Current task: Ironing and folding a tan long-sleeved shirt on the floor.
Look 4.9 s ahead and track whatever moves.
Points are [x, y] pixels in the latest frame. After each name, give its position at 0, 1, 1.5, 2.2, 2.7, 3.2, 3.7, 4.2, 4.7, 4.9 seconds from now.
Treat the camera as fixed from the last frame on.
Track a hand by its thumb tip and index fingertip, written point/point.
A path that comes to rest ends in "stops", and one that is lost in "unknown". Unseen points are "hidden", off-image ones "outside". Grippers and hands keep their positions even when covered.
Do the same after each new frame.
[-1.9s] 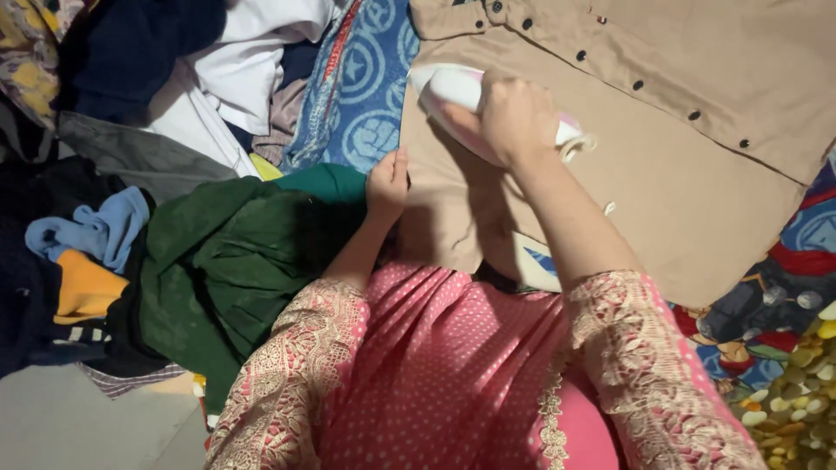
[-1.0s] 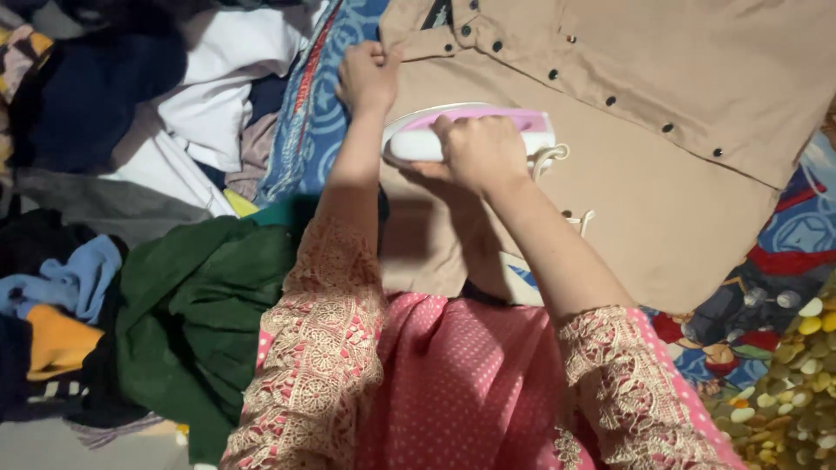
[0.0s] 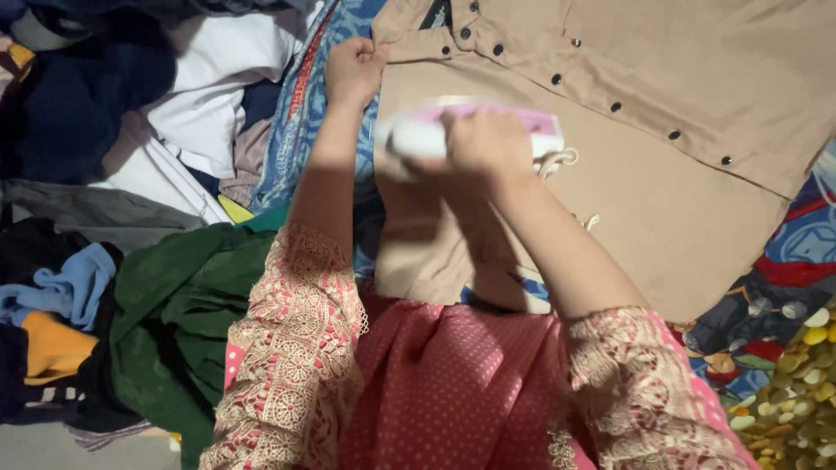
pink and white iron: [473, 134] [515, 126] [523, 128] [501, 133] [477, 126] [465, 118] [460, 119] [460, 162] [452, 169] [458, 128]
tan button-up shirt: [607, 131] [611, 135] [616, 135] [609, 132] [599, 134] [599, 123] stops
left hand: [388, 47]/[377, 59] [385, 49]/[373, 58] [384, 47]/[372, 59] [379, 50]/[370, 57] [377, 191]/[359, 194] [384, 196]/[382, 212] [385, 194]/[383, 209] [381, 193]/[377, 211] stops
right hand: [413, 161]/[452, 126] [478, 112]/[527, 111] [487, 112]/[537, 101] [440, 154]/[489, 121] [425, 124]/[475, 103] [419, 111]/[464, 93] [406, 133]/[451, 102] [405, 189]/[441, 156] [399, 194]/[435, 160] [405, 126]/[455, 109]

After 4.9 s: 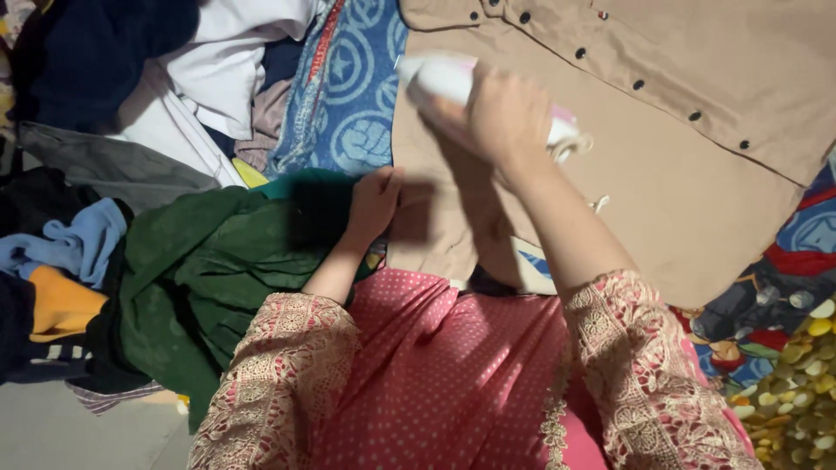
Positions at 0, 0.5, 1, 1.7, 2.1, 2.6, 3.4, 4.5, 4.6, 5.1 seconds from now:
pink and white iron: [483, 104] [496, 159] [518, 155] [571, 179] [585, 194] [561, 224] [549, 96] [704, 226] [730, 247] [778, 290]
tan button-up shirt: [624, 111] [623, 116] [625, 118] [632, 131] [629, 128] [626, 125] [631, 114] [616, 133] [612, 134] [590, 138]
right hand: [429, 99]/[482, 85] [441, 168]/[483, 143] [462, 161]/[507, 140] [520, 168]/[567, 154] [534, 188]/[579, 178] [518, 231]/[547, 211] [515, 70]/[567, 65] [712, 187]/[745, 215] [742, 209]/[771, 238] [808, 257]/outside

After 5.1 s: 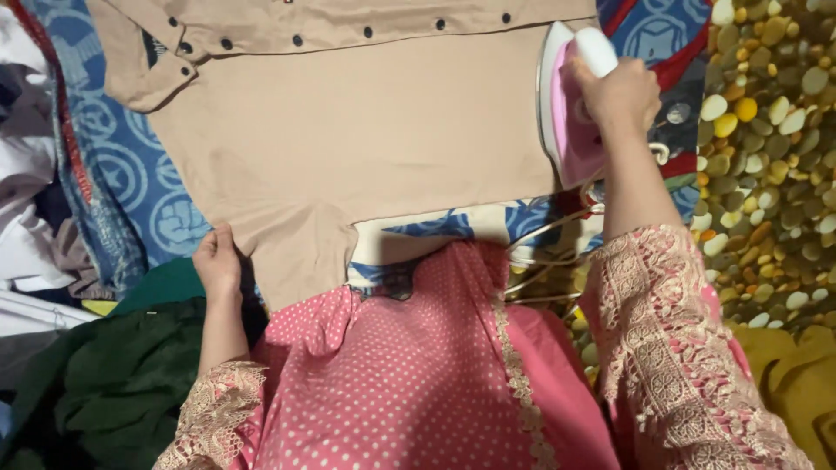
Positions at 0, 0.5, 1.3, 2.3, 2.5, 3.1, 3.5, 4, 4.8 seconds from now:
pink and white iron: [580, 104] [532, 163] [534, 161] [540, 44] stops
tan button-up shirt: [374, 85] [358, 83] [373, 76] [379, 64] [379, 65] [384, 75] [370, 79] [369, 71] [378, 69]
left hand: [224, 224]/[237, 238] [230, 219]/[229, 242] [239, 186]/[239, 177] [260, 157]/[256, 163] [277, 194]/[268, 182] [289, 242]/[284, 233] [244, 121]/[237, 123] [274, 135]/[263, 122] [241, 91]/[221, 84]
right hand: [571, 65]/[618, 76] [502, 158]/[540, 140] [539, 147]/[570, 139] [514, 111]/[560, 88] [507, 122]/[524, 118] [377, 194]/[380, 191] [345, 177]/[339, 176] [369, 168]/[369, 177] [391, 121]/[384, 118]

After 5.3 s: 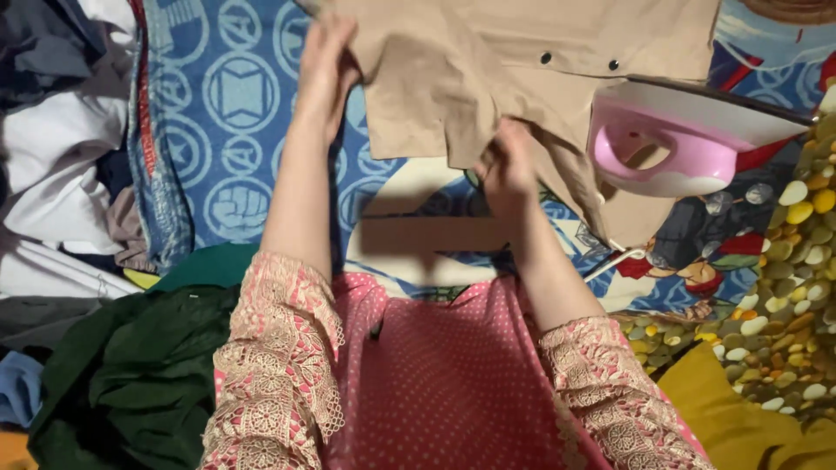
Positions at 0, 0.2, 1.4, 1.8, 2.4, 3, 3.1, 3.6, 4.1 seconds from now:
pink and white iron: [679, 138] [679, 138] [679, 138] [679, 138] [679, 138] [679, 138] [675, 132] [377, 250] [366, 238]
tan button-up shirt: [529, 72] [531, 75] [513, 104] [514, 112] [509, 122] [499, 119] [502, 120] [509, 123] [500, 124]
left hand: [346, 26]/[347, 19] [380, 82]/[368, 69] [308, 93]/[302, 95] [329, 155]/[303, 146] [347, 220]/[313, 191] [344, 236]/[326, 217] [340, 236]/[332, 222] [341, 250]/[333, 246] [336, 250]/[331, 251]
right hand: [501, 130]/[504, 130] [460, 149]/[463, 138] [443, 203]/[447, 206] [435, 219]/[445, 215] [443, 228]/[457, 229] [607, 160]/[650, 168] [627, 146]/[684, 144] [404, 245]/[428, 204] [363, 236]/[397, 220]

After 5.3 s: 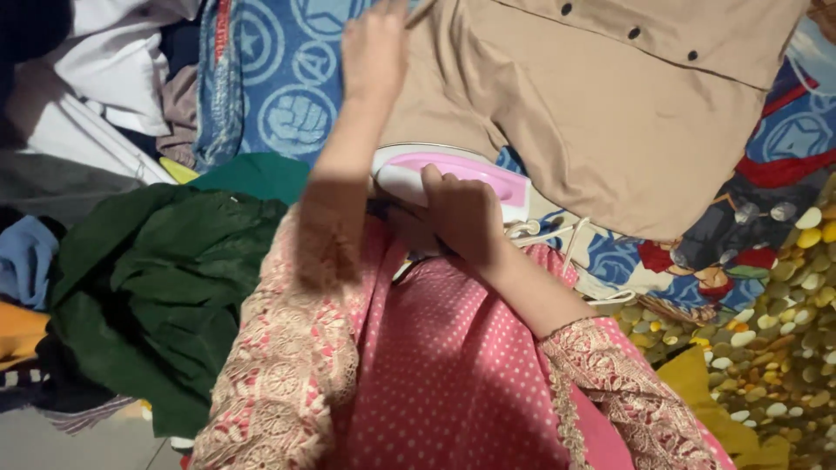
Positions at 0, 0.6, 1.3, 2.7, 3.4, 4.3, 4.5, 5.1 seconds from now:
pink and white iron: [452, 183] [447, 165] [425, 129] [423, 184] [411, 135] [417, 135] [411, 112] [403, 122]
tan button-up shirt: [601, 89] [597, 92] [605, 94] [598, 89] [585, 91] [585, 89] [583, 84] [576, 86]
left hand: [401, 30]/[398, 12] [385, 29]/[376, 15] [384, 29]/[378, 18] [343, 157]/[344, 161] [375, 179]/[368, 181] [370, 188]/[361, 187] stops
right hand: [392, 211]/[435, 189] [395, 220]/[399, 162] [400, 127]/[436, 109] [391, 209]/[428, 173] [403, 124]/[434, 97] [407, 126]/[437, 93] [400, 101]/[432, 61] [398, 109]/[427, 80]

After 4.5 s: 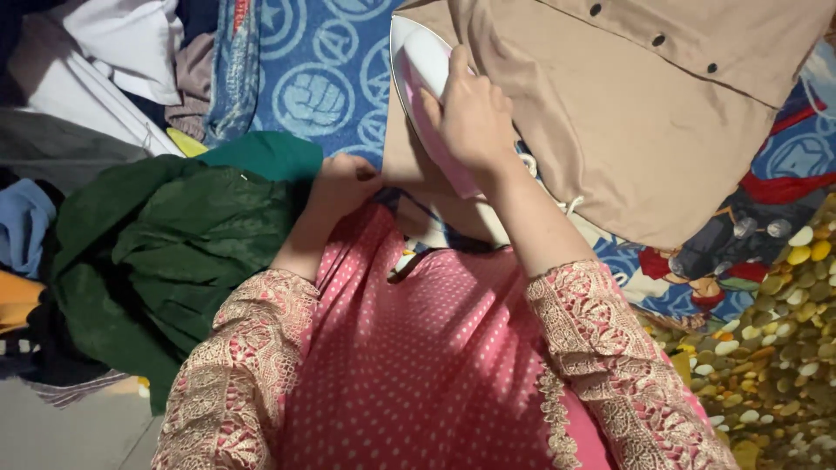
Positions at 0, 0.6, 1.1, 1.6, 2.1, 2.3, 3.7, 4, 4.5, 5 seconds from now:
pink and white iron: [441, 104] [435, 113] [439, 163] [441, 126] [436, 120] [437, 103] [438, 146] [435, 109] [438, 103] [442, 181]
right hand: [425, 93]/[461, 56] [421, 102]/[453, 75] [406, 171]/[433, 147] [426, 116]/[463, 82] [424, 108]/[460, 70] [421, 91]/[461, 50] [423, 140]/[455, 117] [418, 96]/[454, 67] [424, 91]/[462, 46] [401, 199]/[431, 172]

